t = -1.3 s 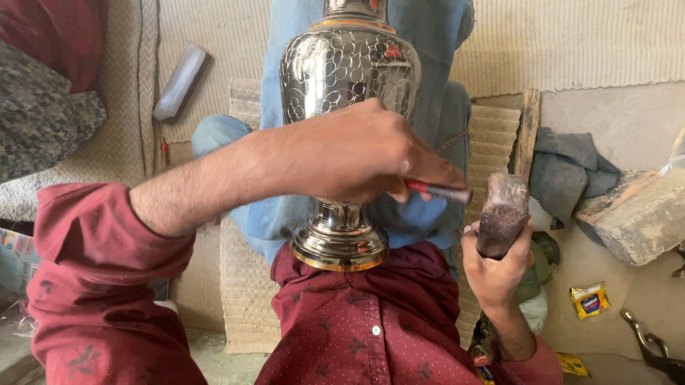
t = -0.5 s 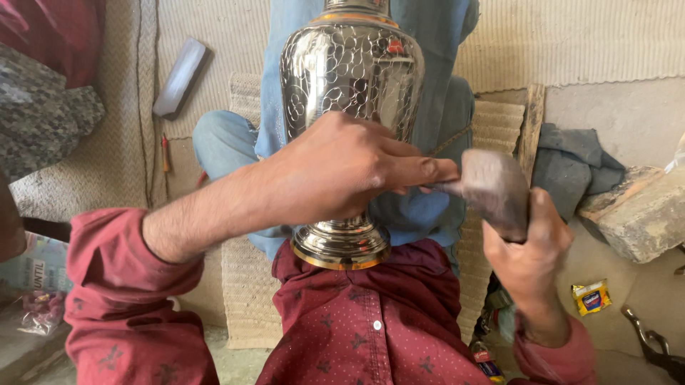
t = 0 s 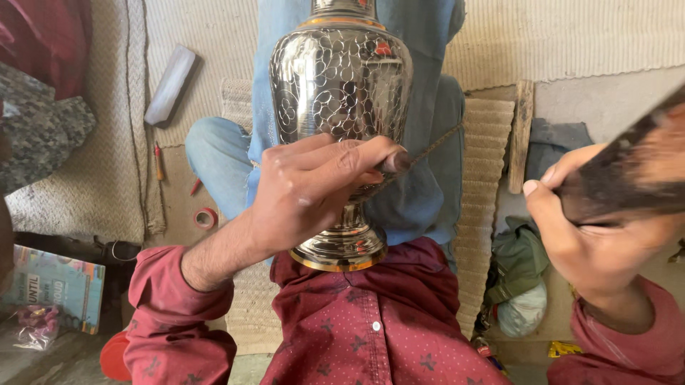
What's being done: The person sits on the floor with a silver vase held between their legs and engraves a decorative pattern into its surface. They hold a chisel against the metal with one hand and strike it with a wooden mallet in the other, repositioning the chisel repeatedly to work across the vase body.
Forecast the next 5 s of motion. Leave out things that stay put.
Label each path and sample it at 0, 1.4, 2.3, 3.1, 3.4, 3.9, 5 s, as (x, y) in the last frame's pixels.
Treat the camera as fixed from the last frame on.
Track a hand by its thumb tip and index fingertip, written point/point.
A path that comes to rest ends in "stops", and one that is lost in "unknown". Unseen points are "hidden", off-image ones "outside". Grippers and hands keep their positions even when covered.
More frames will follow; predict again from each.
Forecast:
metal chisel with red band: (385, 167) hidden (414, 146) (416, 182) (413, 153) hidden hidden
dark wooden mallet stick: (632, 166) (458, 149) (501, 189) (486, 202) (553, 145) (450, 134) (428, 151)
left hand: (359, 172)/(391, 147) (347, 180)/(350, 157) (401, 168)/(446, 131) (395, 190)/(465, 171) (378, 169)/(426, 132) (353, 164)/(361, 135) (326, 183)/(279, 165)
right hand: (532, 181)/(628, 151) (569, 191)/(511, 117) (472, 221)/(503, 186) (480, 217)/(504, 211) (509, 185)/(542, 148) (539, 171)/(521, 91) (570, 165)/(471, 122)

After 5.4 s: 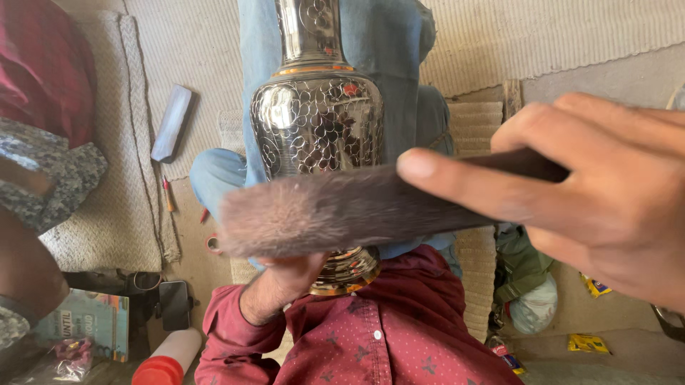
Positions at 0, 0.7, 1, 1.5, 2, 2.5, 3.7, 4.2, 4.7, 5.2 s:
metal chisel with red band: hidden (371, 160) (401, 188) (400, 201) (412, 208) (406, 229) (396, 177) (394, 175) (347, 171) (338, 182)
dark wooden mallet stick: (385, 203) (543, 229) (561, 212) (476, 221) (494, 253) (482, 261) (493, 154) (477, 146) (491, 81) (458, 144)
left hand: (329, 207)/(307, 199) (372, 180)/(387, 132) (387, 206)/(435, 169) (385, 223)/(445, 202) (395, 222)/(450, 220) (383, 236)/(446, 242) (383, 194)/(417, 152) (378, 188)/(410, 152) (351, 182)/(344, 149) (346, 181)/(324, 153)
right hand: (537, 191)/(426, 160) (424, 229)/(537, 183) (465, 228)/(554, 185) (464, 242)/(503, 234) (449, 241)/(494, 233) (459, 244)/(494, 246) (512, 185)/(528, 167) (511, 174)/(535, 134) (541, 152)/(543, 97) (540, 169)/(515, 96)

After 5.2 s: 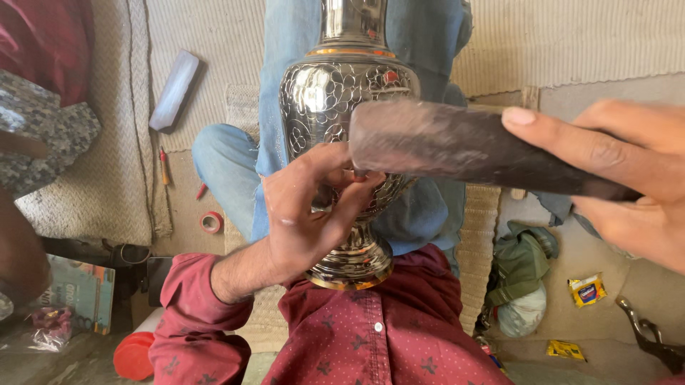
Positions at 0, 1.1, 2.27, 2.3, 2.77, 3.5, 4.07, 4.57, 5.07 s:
metal chisel with red band: (360, 174) (425, 216) (433, 179) (433, 176) (393, 160) (388, 382) (298, 147) (383, 125) (386, 133)
dark wooden mallet stick: (482, 148) (561, 279) (607, 167) (550, 173) (501, 136) (553, 172) (565, 218) (603, 191) (600, 199)
left hand: (367, 173)/(350, 142) (403, 228)/(474, 226) (388, 189)/(457, 161) (390, 188)/(455, 154) (383, 175)/(405, 134) outside (303, 181)/(305, 139) (383, 151)/(401, 83) (401, 162)/(413, 86)
right hand: (560, 181)/(553, 105) (483, 240)/(520, 237) (520, 205)/(576, 166) (524, 205)/(568, 164) (540, 184)/(558, 115) (491, 203)/(531, 183) (488, 206)/(570, 192) (503, 223)/(548, 194) (492, 237)/(536, 199)

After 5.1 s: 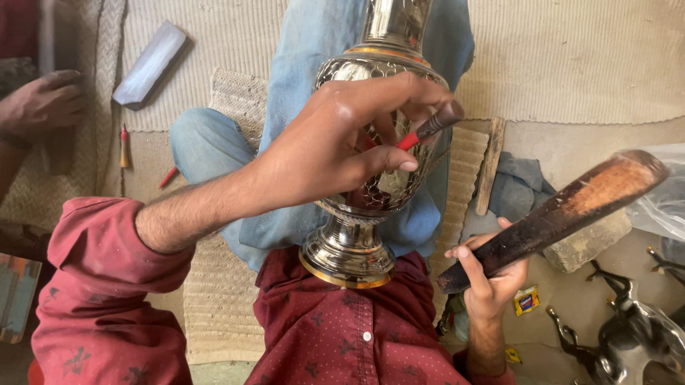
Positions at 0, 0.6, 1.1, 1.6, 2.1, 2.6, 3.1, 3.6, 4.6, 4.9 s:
metal chisel with red band: (413, 138) (418, 137) (439, 172) (441, 197) (441, 198) (443, 175) (401, 146) (366, 146) (441, 203) (437, 221)
dark wooden mallet stick: (557, 219) (558, 227) (579, 241) (596, 313) (607, 247) (622, 181) (665, 101) (493, 110) (591, 259) (552, 278)
left hand: (421, 167)/(450, 97) (415, 162)/(448, 105) (418, 193)/(491, 157) (421, 212)/(502, 201) (417, 209)/(493, 198) (419, 184)/(483, 150) (395, 161)/(407, 112) (382, 154)/(364, 101) (420, 217)/(491, 204) (413, 221)/(484, 232)
right hand: (465, 247)/(504, 216) (463, 248)/(499, 226) (480, 250)/(538, 232) (538, 272)/(609, 278) (520, 239)/(578, 228) (546, 218)/(603, 190) (582, 183)/(593, 152) (586, 147)/(555, 63) (524, 241)/(591, 236) (511, 247)/(552, 248)

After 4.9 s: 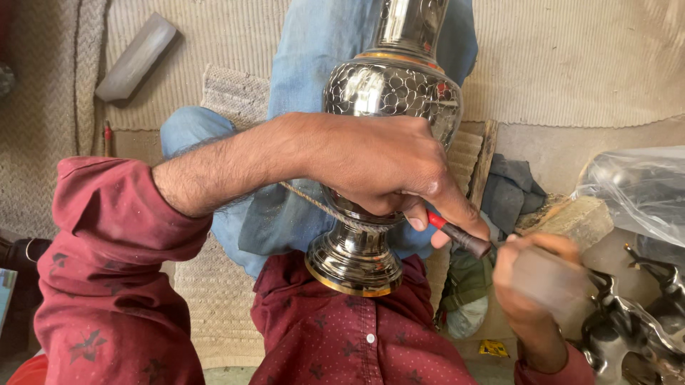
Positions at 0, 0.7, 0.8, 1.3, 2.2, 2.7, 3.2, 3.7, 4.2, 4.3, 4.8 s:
metal chisel with red band: (445, 227) (448, 197) (451, 199) (432, 177) (400, 158) (356, 156) (408, 156) (427, 172) (440, 210) (438, 217) (436, 207)
dark wooden mallet stick: (546, 278) (631, 250) (633, 255) (542, 174) (501, 107) (452, 90) (554, 96) (646, 211) (526, 220) (600, 249) (606, 238)
left hand: (420, 226)/(493, 238) (430, 203)/(493, 179) (434, 206)/(497, 181) (420, 189)/(465, 151) (390, 175)/(407, 142) (376, 167)/(357, 127) (406, 169)/(413, 114) (417, 188)/(452, 146) (421, 228)/(481, 206) (420, 233)/(481, 216) (411, 208)/(455, 189)
right hand: (506, 247)/(546, 249) (587, 220)/(614, 228) (593, 226)/(622, 240) (565, 205)/(620, 153) (573, 158)/(571, 120) (575, 133)/(507, 54) (611, 156)/(636, 111) (595, 204)/(606, 207) (534, 230)/(585, 216) (534, 234)/(577, 227) (566, 217)/(575, 218)

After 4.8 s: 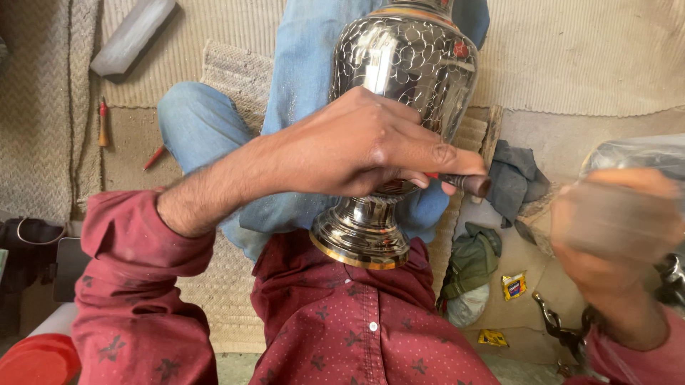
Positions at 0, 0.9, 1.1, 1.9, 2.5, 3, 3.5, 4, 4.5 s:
metal chisel with red band: (447, 179) (369, 135) (349, 129) (357, 120) (424, 150) (444, 188) (441, 189) (413, 150) (369, 136)
dark wooden mallet stick: (615, 219) (458, 96) (556, 40) (476, 71) (562, 131) (525, 205) (636, 243) (592, 144) (472, 96)
left hand: (421, 181)/(469, 158) (374, 143)/(373, 98) (369, 143)/(346, 102) (380, 140)/(354, 98) (416, 165)/(443, 129) (422, 204)/(482, 180) (419, 196)/(469, 174) (402, 161)/(421, 129) (377, 150)/(378, 124)
right hand: (573, 200)/(584, 198) (568, 123)/(529, 50) (563, 104)/(565, 7) (605, 116)/(549, 28) (585, 176)/(620, 135) (541, 213)/(574, 197) (568, 205)/(587, 205) (570, 178)/(588, 148) (592, 143)/(532, 72)

